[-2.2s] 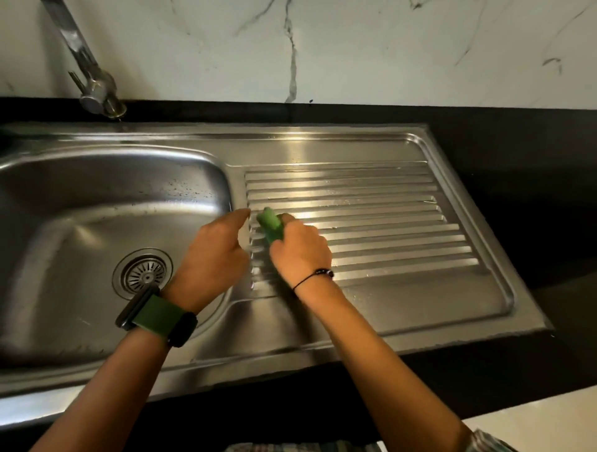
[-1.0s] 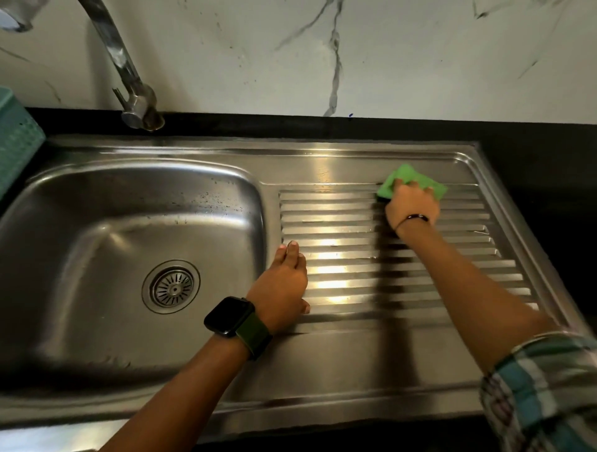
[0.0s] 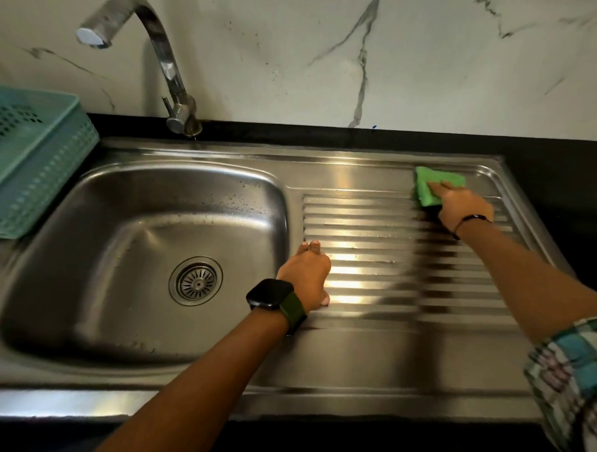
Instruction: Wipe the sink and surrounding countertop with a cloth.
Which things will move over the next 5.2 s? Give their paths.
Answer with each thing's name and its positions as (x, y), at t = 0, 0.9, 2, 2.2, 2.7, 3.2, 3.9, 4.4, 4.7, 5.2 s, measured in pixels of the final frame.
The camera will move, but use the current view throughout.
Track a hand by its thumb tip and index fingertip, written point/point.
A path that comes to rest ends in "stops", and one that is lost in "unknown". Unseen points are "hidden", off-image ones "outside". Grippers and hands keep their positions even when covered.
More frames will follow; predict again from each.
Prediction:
green cloth: (438, 185) (483, 241) (308, 175) (346, 171) (481, 220) (427, 276) (282, 332) (324, 340) (287, 336) (204, 372)
left hand: (329, 292)/(322, 268) (329, 291)/(321, 259) (326, 288)/(321, 253) (325, 287)/(321, 255) (328, 290)/(323, 256) (326, 291)/(319, 254) (282, 285)/(301, 273) (214, 317)/(232, 293) (209, 310)/(228, 286) (193, 295)/(208, 276)
right hand: (448, 210)/(430, 183) (492, 266)/(476, 240) (325, 187)/(301, 172) (361, 190)/(339, 170) (470, 233)/(465, 229) (439, 299)/(419, 265) (259, 387)/(265, 343) (325, 397)/(342, 370) (243, 348)/(253, 336) (221, 390)/(200, 369)

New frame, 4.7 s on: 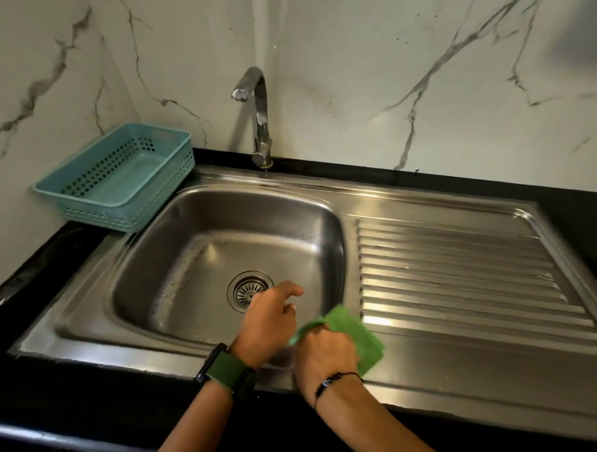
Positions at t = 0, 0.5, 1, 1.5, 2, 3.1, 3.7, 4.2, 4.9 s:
green cloth: (347, 336) (280, 354) (290, 354) (117, 303) (95, 281) (367, 203) (351, 196) (280, 190) (285, 190)
left hand: (289, 300)/(302, 283) (274, 287)/(285, 275) (201, 343)/(200, 305) (99, 315)/(110, 285) (74, 306)/(82, 275) (367, 335)/(361, 303) (219, 287)/(197, 271) (216, 279)/(193, 283) (212, 290)/(193, 275)
right hand: (310, 341)/(314, 335) (295, 370)/(275, 352) (315, 433)/(284, 383) (102, 339)/(104, 321) (110, 311)/(90, 307) (356, 222)/(354, 201) (337, 217)/(342, 195) (278, 213)/(265, 191) (294, 210)/(276, 194)

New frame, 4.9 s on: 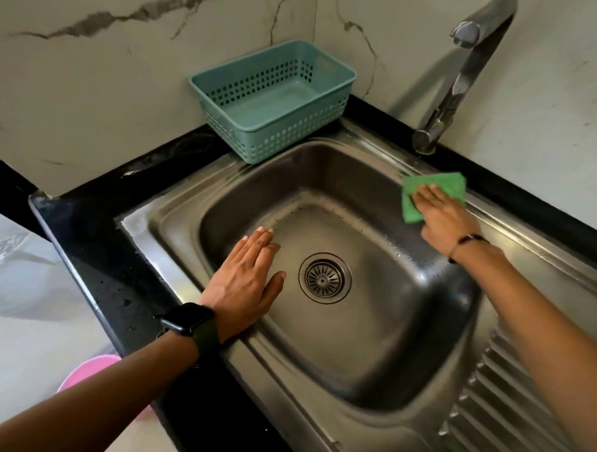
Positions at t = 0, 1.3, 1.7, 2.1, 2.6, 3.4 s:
green cloth: (432, 194) (500, 389) (266, 361) outside (284, 345) (281, 34)
left hand: (286, 272)/(278, 240) (294, 297)/(292, 252) (293, 296)/(295, 260) (292, 295)/(300, 264) (287, 285)/(299, 260) (226, 78)/(244, 73)
right hand: (427, 225)/(415, 192) (497, 429)/(491, 379) (272, 394)/(278, 353) outside/(362, 418) (288, 363)/(290, 351) (274, 29)/(283, 6)

